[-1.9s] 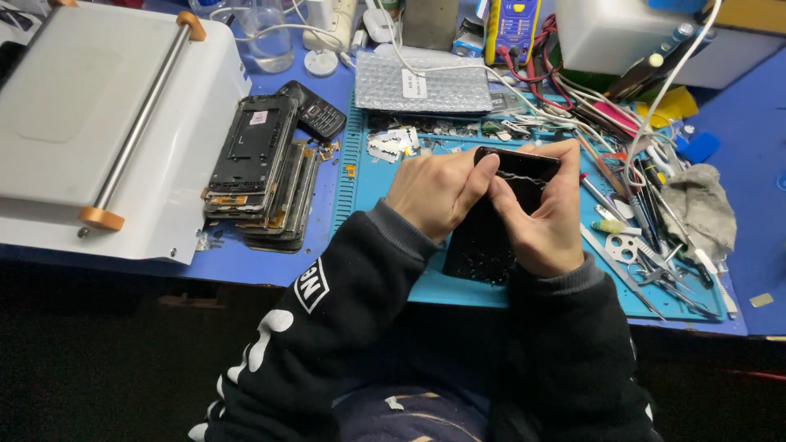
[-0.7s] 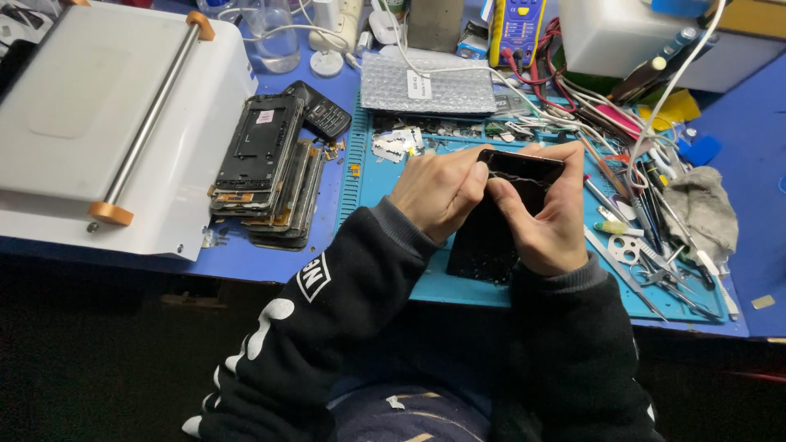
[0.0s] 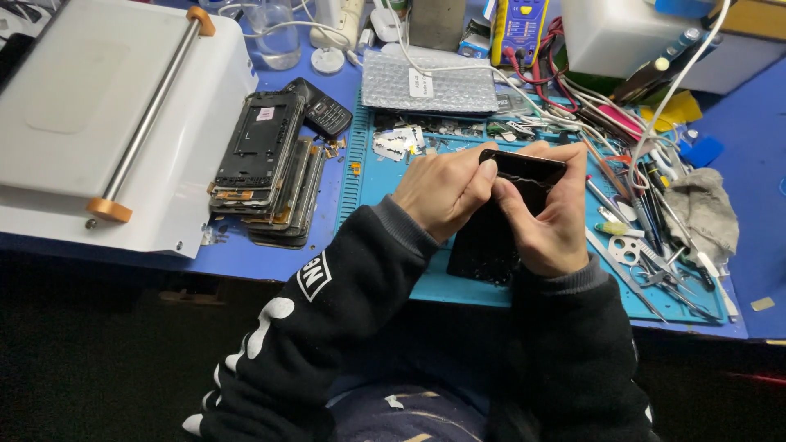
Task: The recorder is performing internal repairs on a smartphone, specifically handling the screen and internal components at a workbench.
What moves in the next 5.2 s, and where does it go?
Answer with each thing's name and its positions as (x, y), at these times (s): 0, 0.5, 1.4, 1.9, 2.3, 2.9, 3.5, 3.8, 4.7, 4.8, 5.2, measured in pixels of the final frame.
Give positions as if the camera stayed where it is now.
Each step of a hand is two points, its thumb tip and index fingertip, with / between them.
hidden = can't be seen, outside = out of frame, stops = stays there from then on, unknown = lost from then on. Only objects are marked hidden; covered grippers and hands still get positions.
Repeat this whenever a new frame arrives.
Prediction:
left hand: (491, 166)/(492, 152) (481, 136)/(467, 140) (475, 129)/(469, 134) (501, 149)/(481, 153) (497, 153)/(477, 161) (489, 145)/(477, 153) (493, 152)/(480, 163) (481, 145)/(477, 157) (498, 158)/(491, 164) (497, 157)/(493, 162) (487, 150)/(487, 149)

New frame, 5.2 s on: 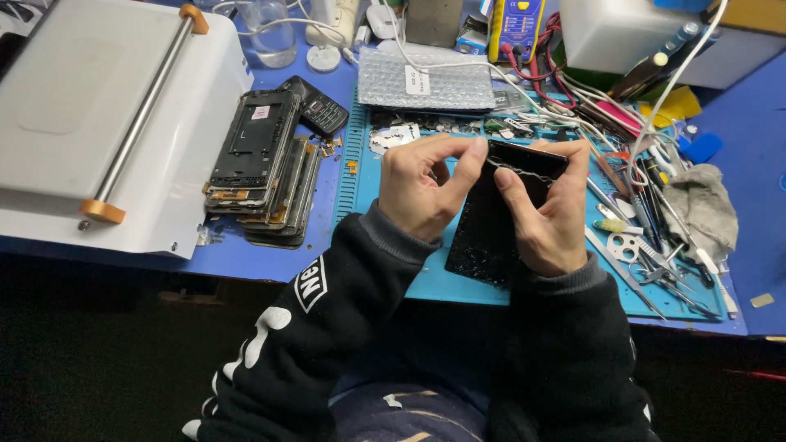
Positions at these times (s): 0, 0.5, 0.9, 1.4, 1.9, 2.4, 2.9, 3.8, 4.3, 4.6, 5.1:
left hand: (483, 147)/(483, 147) (492, 152)/(491, 151) (492, 151)/(488, 148) (491, 150)/(488, 144) (480, 141)/(476, 161) (491, 146)/(492, 141) (479, 145)/(499, 136) (485, 150)/(490, 141) stops

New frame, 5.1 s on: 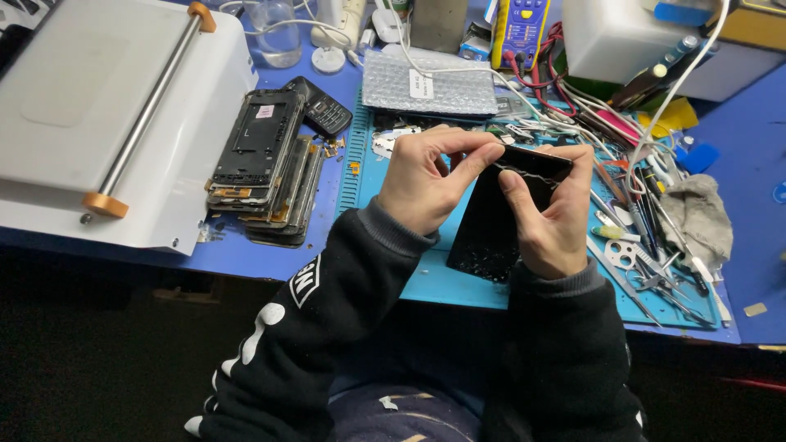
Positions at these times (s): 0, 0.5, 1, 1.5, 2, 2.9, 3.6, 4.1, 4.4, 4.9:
left hand: (494, 155)/(498, 143) (504, 148)/(497, 153) (491, 149)/(489, 143) (505, 148)/(501, 150) (493, 140)/(501, 136) (494, 156)/(494, 145) (498, 151)/(494, 144) (472, 126)/(462, 136) (480, 204)/(458, 221) (342, 334)/(332, 333)

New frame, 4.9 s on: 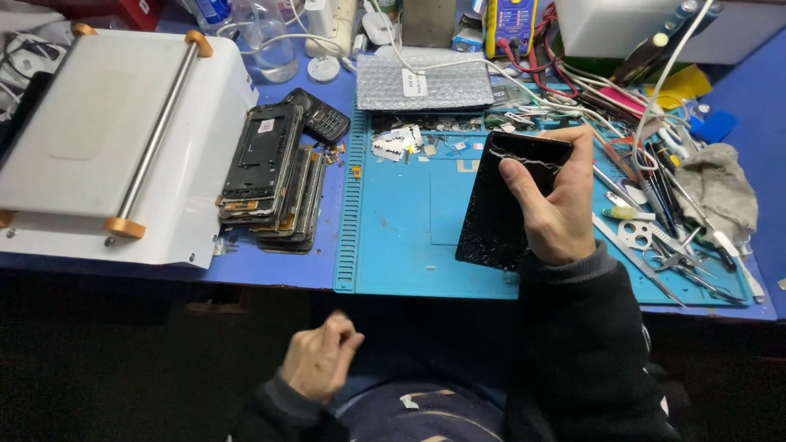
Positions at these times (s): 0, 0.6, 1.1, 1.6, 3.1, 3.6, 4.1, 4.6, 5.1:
left hand: (354, 334)/(344, 334) (427, 357)/(446, 349) (457, 97)/(464, 92) (503, 137)/(493, 143) (490, 129)/(483, 127) (506, 138)/(489, 139) (489, 132)/(484, 128) (485, 121)/(483, 131) (480, 121)/(481, 128)

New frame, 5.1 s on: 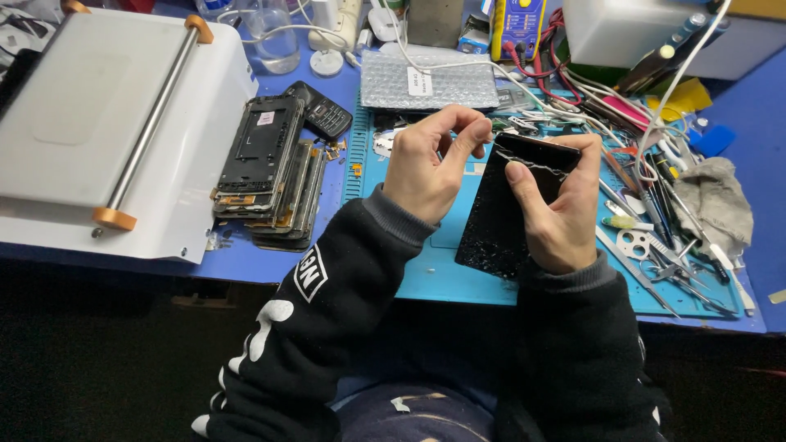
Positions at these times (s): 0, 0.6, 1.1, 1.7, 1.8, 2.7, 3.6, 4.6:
left hand: (487, 126)/(488, 133) (485, 118)/(471, 128) (507, 149)/(501, 152) (495, 162)/(498, 146) (498, 159)/(501, 144) (493, 167)/(498, 150) (491, 173)/(503, 146) (494, 156)/(501, 150)
right hand: (510, 166)/(547, 143) (511, 166)/(549, 144) (512, 169)/(548, 145) (520, 165)/(550, 144) (519, 165)/(550, 144) (513, 153)/(545, 157) (506, 155)/(550, 158) (505, 167)/(545, 154)

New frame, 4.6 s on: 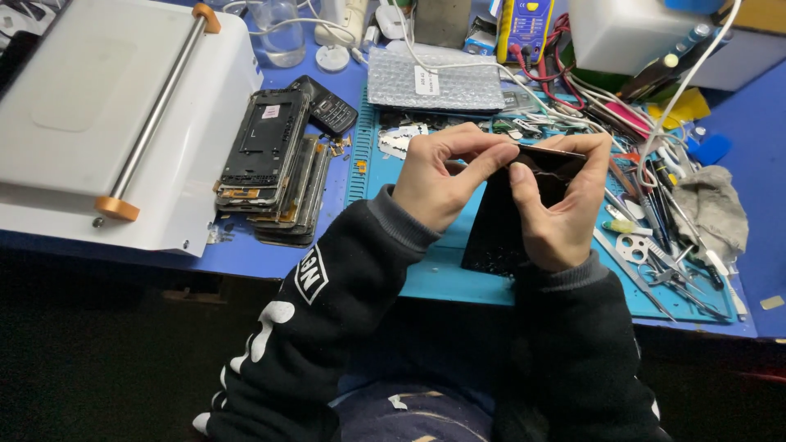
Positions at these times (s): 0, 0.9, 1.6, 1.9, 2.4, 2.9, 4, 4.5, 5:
left hand: (504, 155)/(511, 150) (508, 167)/(516, 150) (502, 158)/(512, 144) (505, 172)/(518, 148) (502, 160)/(512, 148) (499, 184)/(520, 147) (504, 165)/(514, 157) (513, 164)/(524, 150) (504, 175)/(516, 153)
right hand: (515, 167)/(555, 156) (534, 173)/(564, 151) (515, 173)/(550, 154) (520, 163)/(551, 156) (516, 174)/(552, 147) (514, 167)/(553, 157) (529, 176)/(571, 145) (526, 174)/(565, 158) (513, 162)/(549, 158)

